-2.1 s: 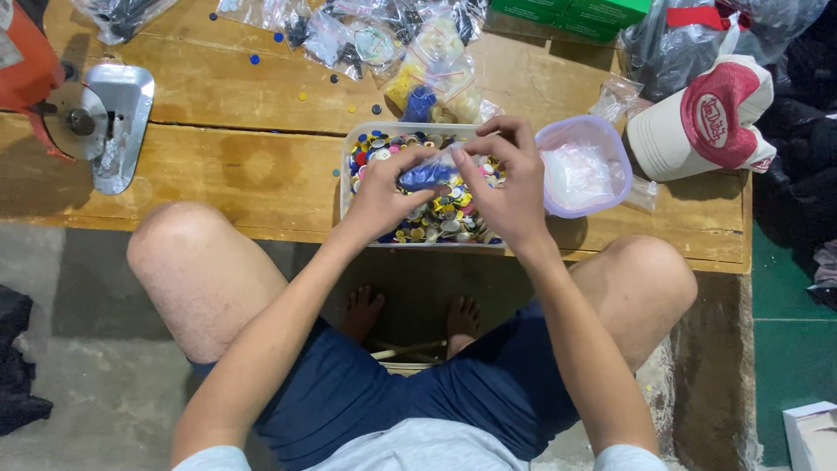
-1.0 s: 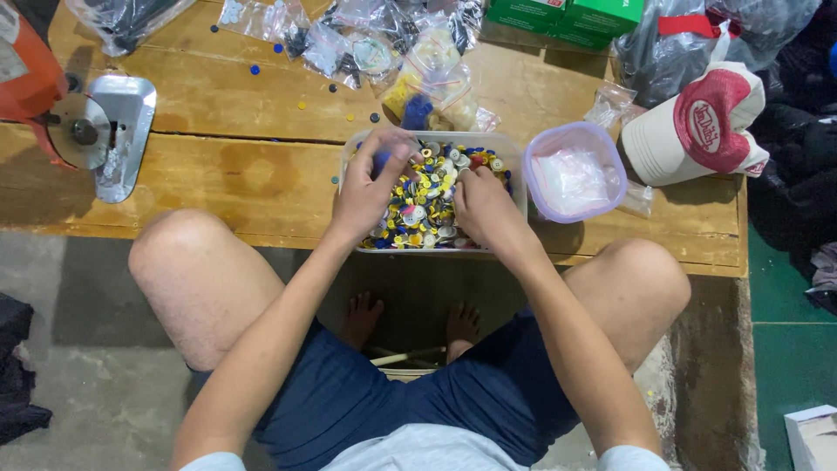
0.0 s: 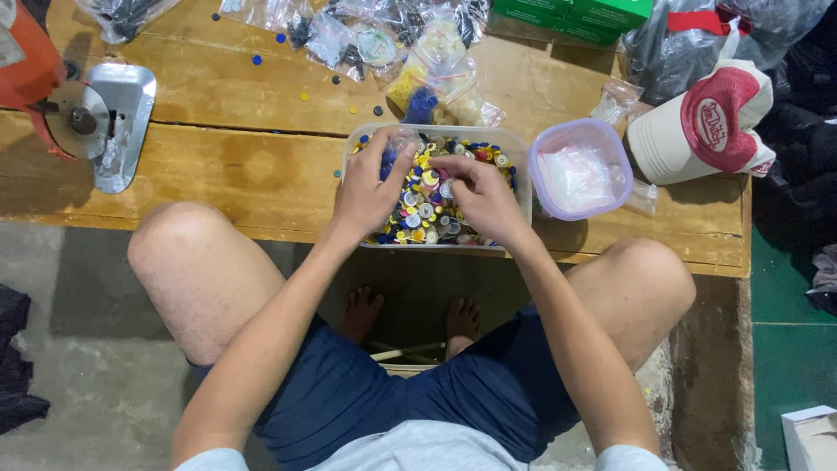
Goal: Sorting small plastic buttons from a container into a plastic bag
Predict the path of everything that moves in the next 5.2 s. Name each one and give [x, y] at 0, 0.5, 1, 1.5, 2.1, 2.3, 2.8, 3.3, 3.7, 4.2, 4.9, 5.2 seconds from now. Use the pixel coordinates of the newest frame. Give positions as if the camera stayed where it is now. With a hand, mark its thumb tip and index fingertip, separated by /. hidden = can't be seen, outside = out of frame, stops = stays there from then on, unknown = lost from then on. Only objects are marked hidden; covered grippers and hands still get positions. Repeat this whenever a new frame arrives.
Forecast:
small clear plastic bag of blue buttons: [396, 154] [385, 152] [394, 168] [403, 174] [409, 180] [410, 181] [414, 185] [414, 186] [414, 186] [414, 186] [409, 176] [378, 152]
left hand: [413, 145]/[412, 134] [409, 142]/[402, 136] [405, 178]/[399, 151] [412, 183]/[421, 155] [424, 182]/[432, 159] [425, 185]/[433, 161] [429, 197]/[437, 162] [429, 194]/[438, 162] [432, 193]/[439, 160] [433, 194]/[437, 164] [441, 176]/[441, 155] [372, 121]/[385, 113]
right hand: [454, 181]/[427, 157] [445, 173]/[443, 173] [425, 190]/[421, 175] [434, 176]/[430, 167] [442, 166]/[439, 159] [443, 160]/[440, 152] [430, 175]/[431, 163] [430, 175]/[431, 158] [433, 167]/[433, 153] [428, 179]/[426, 164] [449, 162]/[444, 153] [442, 186]/[433, 165]

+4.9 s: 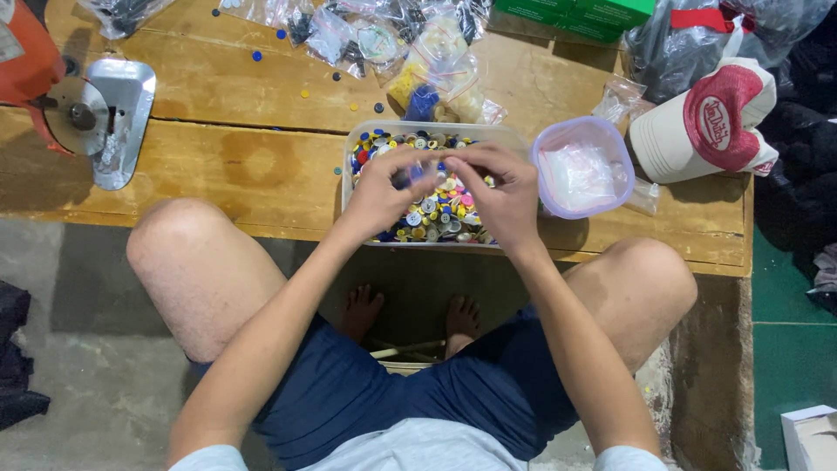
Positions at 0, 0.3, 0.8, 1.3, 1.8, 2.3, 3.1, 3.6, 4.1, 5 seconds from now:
small clear plastic bag of blue buttons: [411, 174] [379, 150] [377, 148] [404, 176] [399, 171] [391, 162] [407, 172] [415, 182] [387, 156] [404, 171]
left hand: [442, 174]/[443, 153] [373, 118]/[387, 110] [391, 130]/[391, 126] [403, 191]/[406, 169] [412, 173]/[417, 164] [414, 166]/[416, 158] [431, 184]/[422, 154] [439, 194]/[438, 169] [414, 149]/[418, 153] [431, 175]/[418, 164]
right hand: [450, 160]/[445, 151] [443, 184]/[434, 163] [439, 189]/[433, 179] [434, 168]/[425, 158] [425, 176]/[418, 164] [430, 169]/[425, 161] [441, 160]/[439, 149] [443, 181]/[422, 166] [455, 209]/[444, 197] [462, 194]/[459, 181]

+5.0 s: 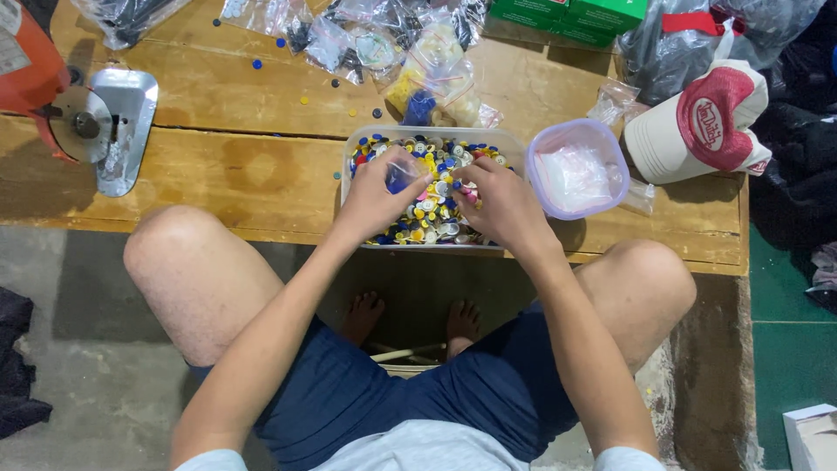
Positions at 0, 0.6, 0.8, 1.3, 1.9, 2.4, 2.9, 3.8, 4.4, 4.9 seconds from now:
left hand: [429, 177]/[416, 167] [419, 181]/[415, 174] [418, 183]/[417, 177] [416, 186]/[414, 182] [418, 177]/[420, 167] [418, 177]/[427, 166] [421, 175]/[428, 154] [419, 170]/[429, 161] [424, 176]/[428, 162] [429, 183]/[435, 170]
right hand: [460, 196]/[456, 183] [461, 198]/[455, 192] [460, 206]/[453, 201] [457, 202]/[451, 196] [456, 200]/[447, 193] [448, 202]/[446, 195] [446, 172]/[446, 164] [450, 177]/[451, 169] [444, 177]/[444, 167] [437, 185]/[434, 175]

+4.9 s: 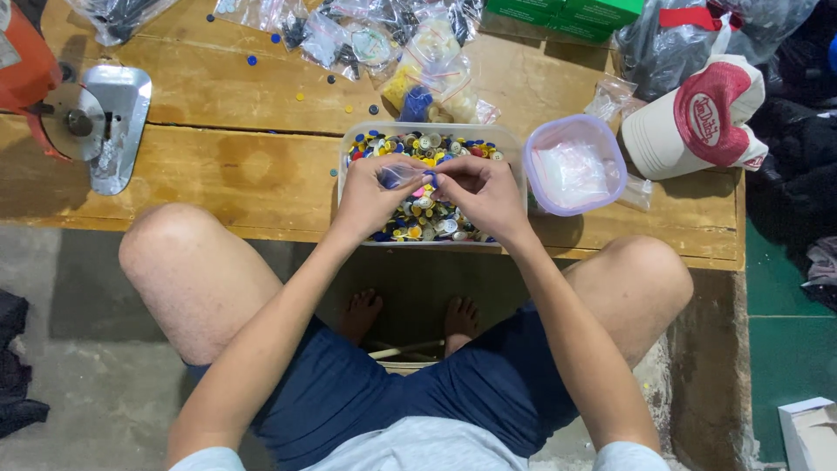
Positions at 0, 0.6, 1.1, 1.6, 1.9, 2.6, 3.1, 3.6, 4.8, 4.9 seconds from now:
small clear plastic bag of blue buttons: [399, 175] [403, 184] [407, 186] [400, 181] [410, 187] [383, 162] [401, 186] [389, 166] [391, 168] [397, 172]
left hand: [427, 181]/[432, 167] [419, 187]/[429, 173] [419, 190]/[430, 164] [409, 190]/[424, 162] [415, 196]/[429, 170] [410, 157]/[412, 149] [407, 202]/[411, 186] [403, 166]/[411, 160] [409, 167]/[421, 158] [416, 175]/[425, 164]
right hand: [434, 182]/[431, 172] [432, 183]/[429, 176] [431, 188]/[432, 175] [450, 164]/[456, 152] [431, 184]/[429, 168] [439, 174]/[429, 162] [438, 180]/[437, 178] [446, 171]/[442, 160] [437, 184]/[426, 164] [435, 188]/[424, 165]

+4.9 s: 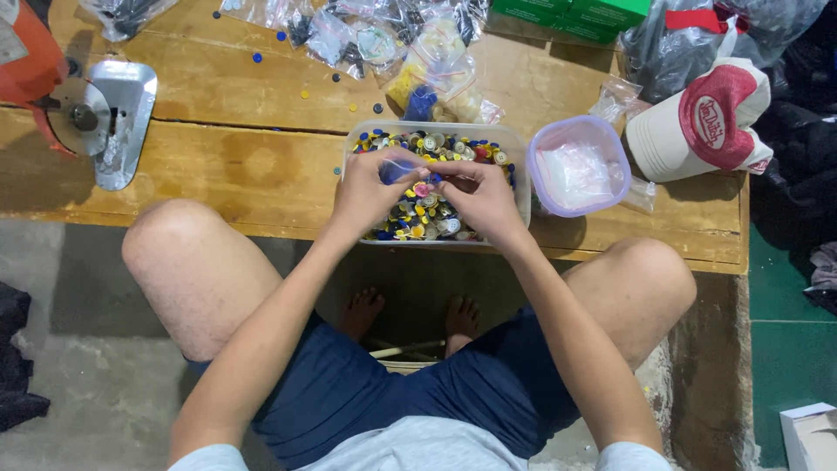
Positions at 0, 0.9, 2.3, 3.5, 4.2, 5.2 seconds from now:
small clear plastic bag of blue buttons: [399, 170] [410, 183] [412, 185] [374, 145] [391, 194] [395, 175]
left hand: [418, 173]/[427, 162] [431, 194]/[440, 177] [438, 184]/[447, 168] [384, 125]/[372, 119] [385, 202]/[402, 183] [417, 179]/[421, 170]
right hand: [437, 187]/[426, 163] [450, 161]/[449, 143] [431, 179]/[427, 165] [422, 195]/[412, 178] [433, 175]/[430, 171] [425, 180]/[422, 171]

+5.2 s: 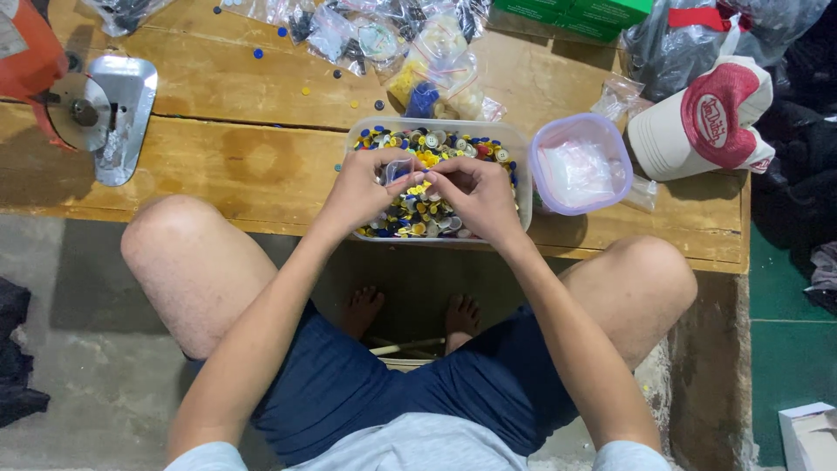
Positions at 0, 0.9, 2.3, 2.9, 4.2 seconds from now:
small clear plastic bag of blue buttons: [398, 171] [393, 168] [397, 195] [399, 197] [411, 188]
left hand: [420, 176]/[424, 167] [409, 161]/[415, 152] [393, 198]/[410, 184] [400, 200]/[416, 185] [438, 192]/[444, 178]
right hand: [428, 177]/[425, 168] [441, 169]/[440, 158] [443, 177]/[432, 179] [461, 215]/[451, 207] [450, 161]/[425, 172]

